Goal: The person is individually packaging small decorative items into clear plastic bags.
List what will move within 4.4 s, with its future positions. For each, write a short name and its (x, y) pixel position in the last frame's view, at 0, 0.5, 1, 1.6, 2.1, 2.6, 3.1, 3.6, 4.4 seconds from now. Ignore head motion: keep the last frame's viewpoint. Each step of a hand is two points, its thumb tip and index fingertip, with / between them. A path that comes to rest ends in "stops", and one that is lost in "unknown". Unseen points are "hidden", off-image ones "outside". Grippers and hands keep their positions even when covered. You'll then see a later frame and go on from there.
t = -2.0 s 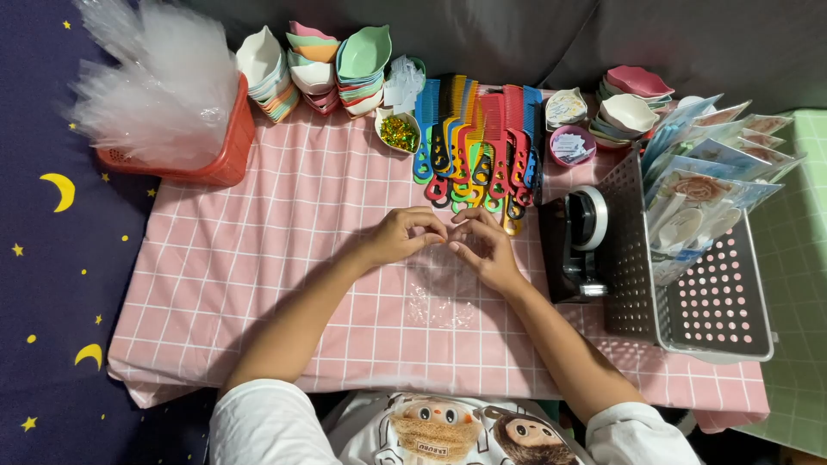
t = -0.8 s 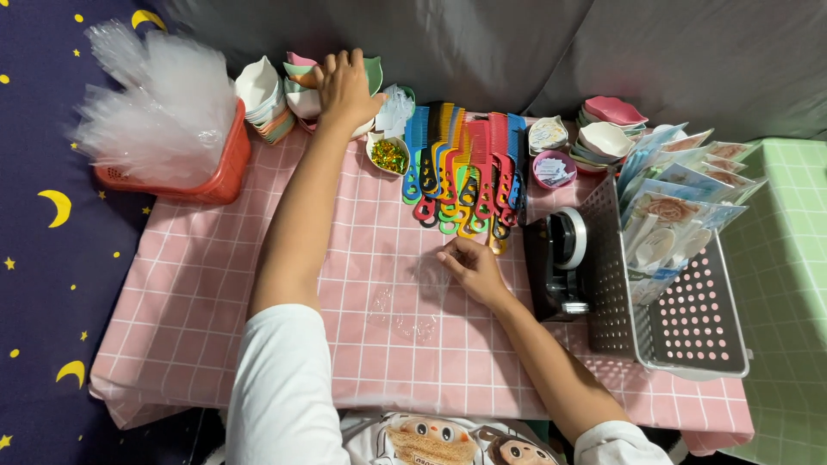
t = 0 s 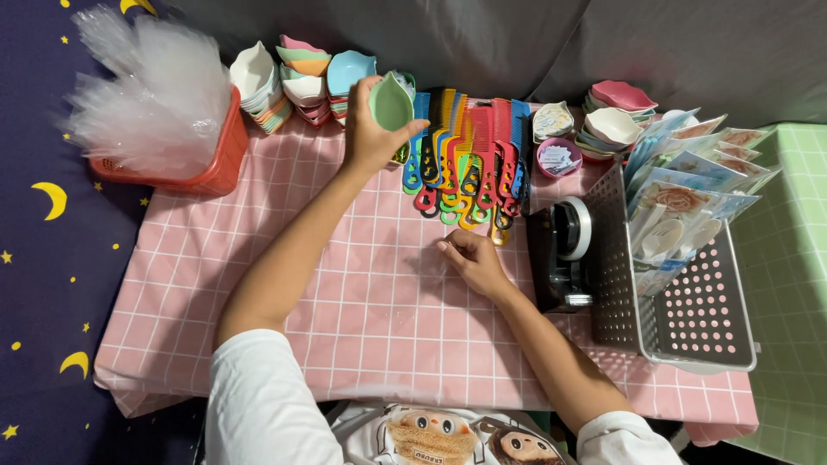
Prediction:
clear plastic bag: (419, 284) (423, 281) (422, 281) (419, 289) (421, 284) (445, 277) (438, 275) (442, 261) (404, 228)
green leaf-shaped dish: (390, 103) (439, 189) (436, 210) (430, 206) (432, 214) (434, 220) (439, 227) (454, 214) (396, 191)
left hand: (424, 122)/(381, 81) (435, 191)/(433, 156) (435, 204)/(435, 186) (428, 200)/(426, 183) (433, 206)/(435, 191) (422, 197)/(430, 193) (437, 208)/(445, 209) (443, 241)/(450, 214) (385, 206)/(394, 187)
right hand: (439, 244)/(464, 258) (442, 244)/(457, 265) (445, 244)/(450, 255) (440, 247)/(442, 255) (443, 243)/(452, 250) (452, 227)/(458, 229) (458, 228)/(471, 227) (475, 217)/(488, 221) (460, 214)/(461, 214)

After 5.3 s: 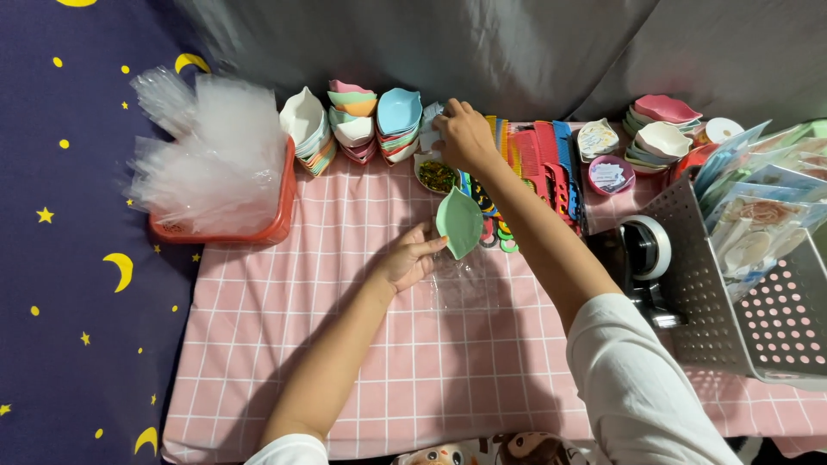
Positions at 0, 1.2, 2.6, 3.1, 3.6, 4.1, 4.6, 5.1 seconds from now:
green leaf-shaped dish: (459, 223) (461, 226) (453, 223) (458, 235) (454, 241) (459, 240) (456, 244) (455, 248)
small white paper label: hidden (487, 178) (461, 225) (461, 236) (455, 242) (459, 242) (456, 244) (454, 252)
left hand: (449, 240)/(448, 219) (448, 241)/(445, 224) (445, 238)/(440, 218) (450, 240)/(445, 216) (441, 230)/(439, 211) (448, 230)/(454, 220) (436, 229)/(445, 216) (434, 223)/(444, 223)
right hand: (431, 150)/(438, 128) (492, 178)/(476, 157) (464, 214)/(461, 212) (468, 227)/(456, 192) (459, 228)/(452, 203) (468, 207)/(461, 199) (467, 221)/(463, 210) (459, 212)/(459, 213)

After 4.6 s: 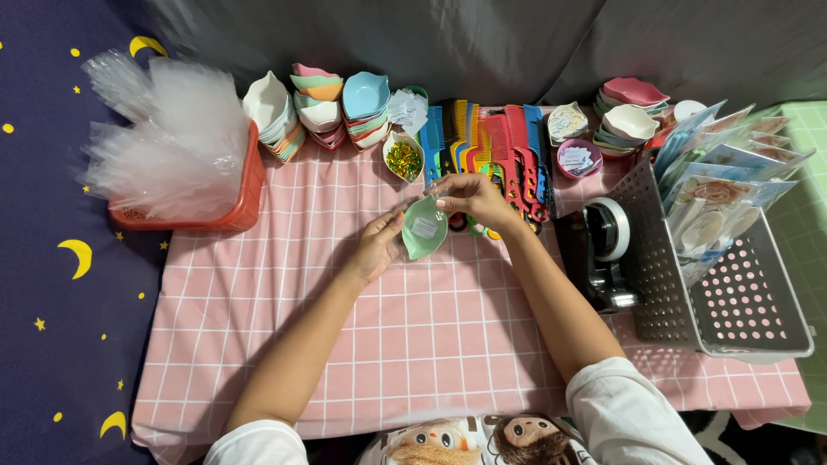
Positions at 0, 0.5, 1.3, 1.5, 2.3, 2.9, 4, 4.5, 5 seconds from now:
clear plastic bag: (424, 227) (422, 230) (419, 222) (419, 222) (433, 256) (449, 285) (454, 281) (455, 283) (459, 297)
green leaf-shaped dish: (424, 227) (423, 232) (419, 225) (419, 223) (433, 259) (449, 286) (457, 284) (458, 288) (459, 295)
small white paper label: (424, 227) (422, 235) (418, 226) (418, 224) (435, 260) hidden hidden hidden hidden
left hand: (403, 212)/(413, 200) (402, 207)/(412, 207) (397, 206)/(404, 185) (395, 207)/(399, 186) (422, 220)/(421, 217) (447, 243)/(446, 238) stops
right hand: (434, 204)/(430, 193) (425, 195)/(426, 196) (423, 190)/(419, 188) (425, 189)/(422, 189) (436, 218)/(430, 227) (451, 243)/(452, 257) (446, 248)/(446, 253) (451, 251)/(455, 260) (441, 266)/(444, 268)

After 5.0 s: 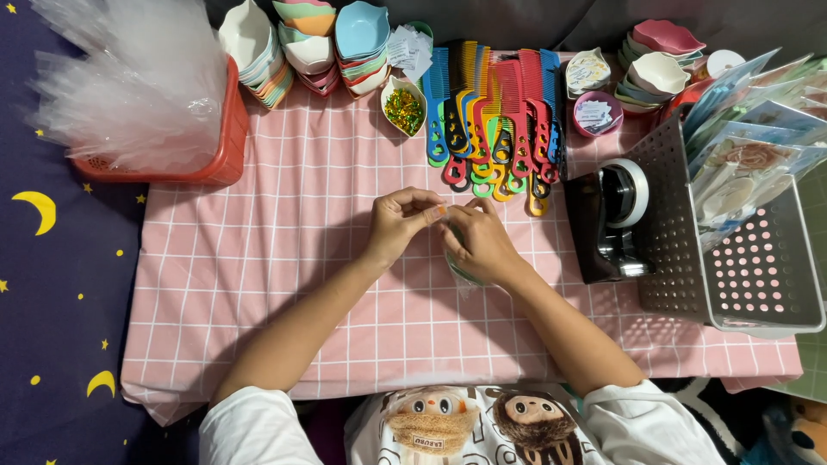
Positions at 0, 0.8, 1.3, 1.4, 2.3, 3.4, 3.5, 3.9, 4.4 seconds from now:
clear plastic bag: (460, 264) (434, 267) (423, 265) (423, 264) (421, 262) (475, 228) stops
green leaf-shaped dish: (460, 261) (435, 271) (423, 271) (424, 271) (422, 268) (476, 232) stops
small white paper label: hidden (430, 274) (421, 274) (420, 275) (418, 272) (474, 237) stops
gold twist tie: hidden hidden hidden hidden (417, 101) (496, 192) (493, 196) (482, 202) (481, 206)
left hand: (447, 208)/(444, 197) (447, 243)/(455, 233) (428, 243)/(438, 235) (423, 240)/(439, 239) (421, 236)/(437, 236) (475, 192)/(476, 177) (472, 193)/(471, 179) (474, 200)/(467, 195) (480, 203)/(473, 195)
right hand: (442, 231)/(445, 232) (436, 219)/(420, 214) (418, 118)/(419, 115) (417, 100)/(405, 112) (423, 95)/(419, 103) (501, 189)/(509, 184) (497, 194)/(503, 192) (491, 200)/(487, 202) (488, 204)/(492, 189)

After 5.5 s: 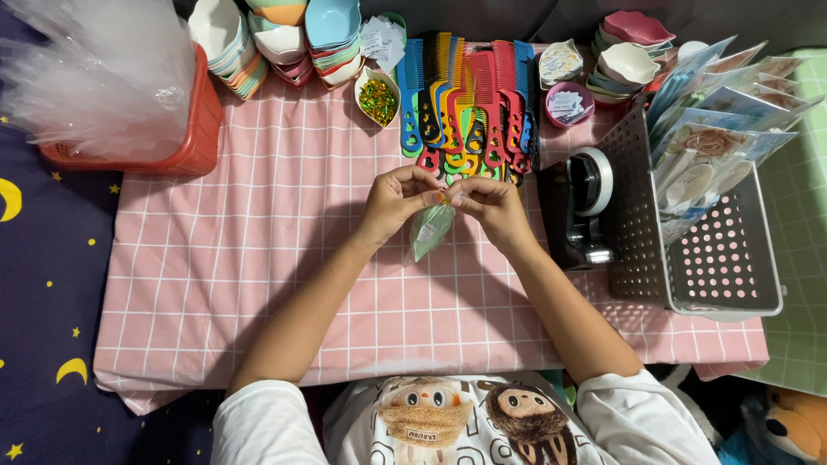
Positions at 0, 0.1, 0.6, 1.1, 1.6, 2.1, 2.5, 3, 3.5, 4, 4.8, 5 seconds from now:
clear plastic bag: (433, 226) (433, 222) (434, 222) (437, 221) (443, 219) (447, 222) (446, 222) (450, 224) (446, 231) (451, 233) stops
green leaf-shaped dish: (433, 229) (433, 225) (434, 224) (437, 222) (443, 219) (447, 222) (446, 222) (450, 224) (446, 234) (451, 236) stops
small white paper label: (428, 232) (428, 229) (430, 228) (433, 225) hidden hidden hidden hidden (446, 239) (453, 241) stops
gold twist tie: (445, 199) (447, 195) (444, 197) (448, 195) (449, 192) (456, 192) (458, 187) (461, 187) (450, 194) (452, 196) stops
left hand: (448, 193)/(439, 182) (444, 191)/(440, 183) (444, 198)/(441, 184) (443, 200)/(444, 187) (444, 198)/(448, 189) (450, 203)/(457, 193) (447, 199)/(461, 190) (449, 203)/(465, 193) (443, 195)/(445, 191) (451, 204)/(456, 189) (448, 204)/(447, 205) (447, 203)/(451, 203)
right hand: (447, 198)/(447, 190) (449, 194)/(449, 186) (447, 201)/(447, 193) (451, 196)/(453, 191) (452, 194)/(453, 188) (453, 191)/(455, 185) (456, 187)/(460, 178) (464, 184)/(463, 176) (453, 189)/(453, 183) (453, 190)/(452, 186) (447, 204)/(451, 199) (444, 205)/(448, 202)

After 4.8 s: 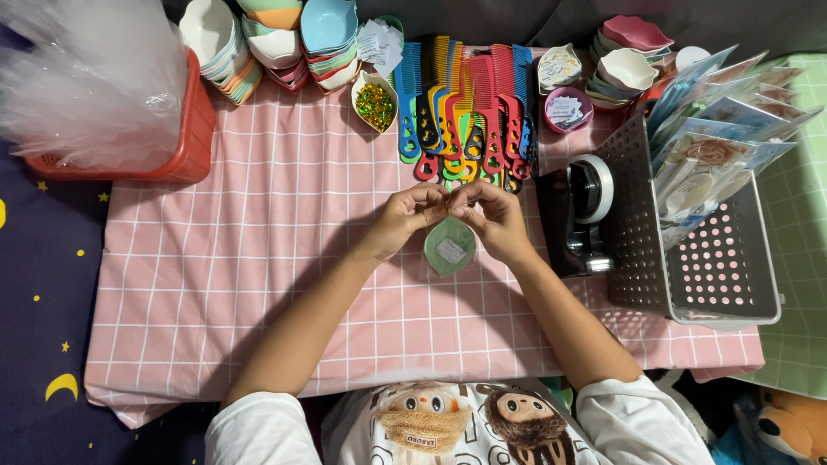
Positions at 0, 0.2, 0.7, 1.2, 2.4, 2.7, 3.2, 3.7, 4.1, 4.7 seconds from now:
clear plastic bag: (448, 243) (449, 244) (437, 239) (449, 239) (444, 250) (444, 251) (444, 239) (444, 233) (431, 232) (727, 231)
green leaf-shaped dish: (448, 245) (449, 247) (437, 241) (449, 239) (444, 252) (444, 252) (444, 243) (443, 236) (431, 236) (719, 229)
small white paper label: (450, 251) (450, 252) (432, 253) hidden (438, 262) (437, 264) (444, 258) (445, 250) (430, 249) hidden
gold twist tie: (448, 203) (448, 206) (441, 207) (458, 197) (448, 207) (449, 208) (451, 202) (440, 199) (438, 198) (785, 235)
left hand: (447, 209)/(447, 210) (446, 208)/(450, 208) (438, 193)/(439, 193) (451, 211)/(459, 201) (454, 213)/(455, 215) (447, 218)/(449, 217) (451, 203)/(451, 189) (440, 189)/(437, 188) (437, 183)/(437, 181) (439, 203)/(434, 170)
right hand: (447, 209)/(450, 204) (444, 211)/(448, 208) (444, 208)/(448, 206) (458, 194)/(465, 185) (451, 199)/(453, 199) (451, 196)/(450, 197) (472, 181)/(472, 164) (438, 211)/(442, 192) (436, 219)/(441, 204) (743, 244)/(805, 229)

